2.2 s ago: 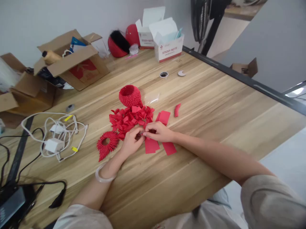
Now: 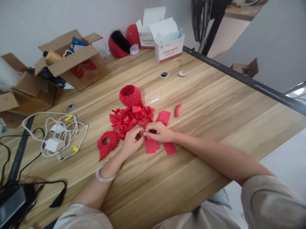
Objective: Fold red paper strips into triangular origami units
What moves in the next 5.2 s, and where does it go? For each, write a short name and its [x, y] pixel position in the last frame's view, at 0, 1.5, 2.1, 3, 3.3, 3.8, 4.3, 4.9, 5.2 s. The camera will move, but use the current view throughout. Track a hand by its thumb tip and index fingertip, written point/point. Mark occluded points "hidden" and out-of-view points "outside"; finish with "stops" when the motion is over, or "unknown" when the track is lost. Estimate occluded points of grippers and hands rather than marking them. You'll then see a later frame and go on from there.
folded red paper strip: [143, 133] [144, 132] [143, 132] [144, 126] [142, 128] [142, 129] stops
left hand: [145, 134]/[145, 134] [144, 132]/[144, 132] [138, 128]/[137, 127] [142, 130]/[140, 127] [149, 136]/[147, 137] [149, 138]/[147, 139] stops
right hand: [144, 134]/[150, 137] [144, 132]/[149, 135] [144, 130]/[150, 133] [146, 124]/[151, 129] [145, 127]/[149, 131] [145, 130]/[149, 134] [145, 129]/[147, 133] stops

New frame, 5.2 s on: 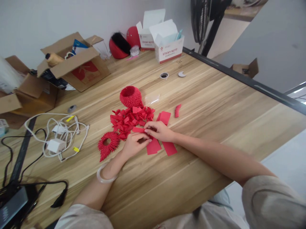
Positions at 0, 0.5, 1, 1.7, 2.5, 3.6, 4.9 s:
small stack of red paper strips: [153, 146] [153, 146] [153, 146] [153, 146] [153, 146] [159, 151] [152, 148]
left hand: [151, 139]/[149, 141] [150, 139]/[148, 141] [151, 139]/[148, 142] [150, 139]/[148, 142] [154, 145]/[150, 142] [159, 158]/[161, 147] [157, 152]/[157, 148]

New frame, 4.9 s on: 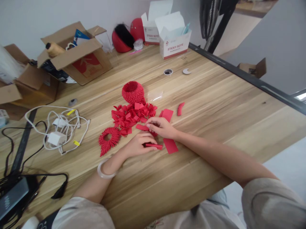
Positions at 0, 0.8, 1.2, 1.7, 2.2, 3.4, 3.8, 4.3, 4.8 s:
small stack of red paper strips: [154, 146] [151, 134] [151, 134] [151, 134] [152, 138] stops
left hand: [158, 149]/[158, 146] [151, 135]/[150, 135] [151, 134]/[150, 135] [153, 136]/[151, 136] [155, 138]/[152, 138] stops

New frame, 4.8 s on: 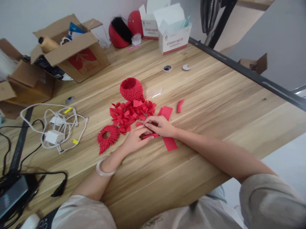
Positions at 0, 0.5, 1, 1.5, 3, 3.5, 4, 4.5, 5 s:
left hand: [154, 136]/[152, 135] [154, 136]/[152, 134] [154, 137]/[152, 135] [154, 137]/[152, 136] [154, 136]/[152, 135] [154, 137]/[152, 135] [154, 136]/[152, 135] [148, 129]/[148, 130] [143, 124]/[142, 125]

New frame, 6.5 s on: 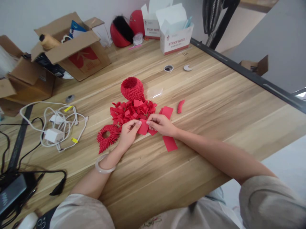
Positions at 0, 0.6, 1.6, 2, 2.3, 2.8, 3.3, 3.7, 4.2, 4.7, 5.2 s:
left hand: [142, 122]/[143, 125] [144, 123]/[145, 130] [148, 127]/[144, 134] [149, 129]/[143, 135] [149, 129]/[144, 135] [149, 130]/[145, 135] [150, 129]/[145, 135] [150, 130]/[145, 135] [150, 130]/[145, 135] [150, 130]/[146, 134] [150, 130]/[143, 136]

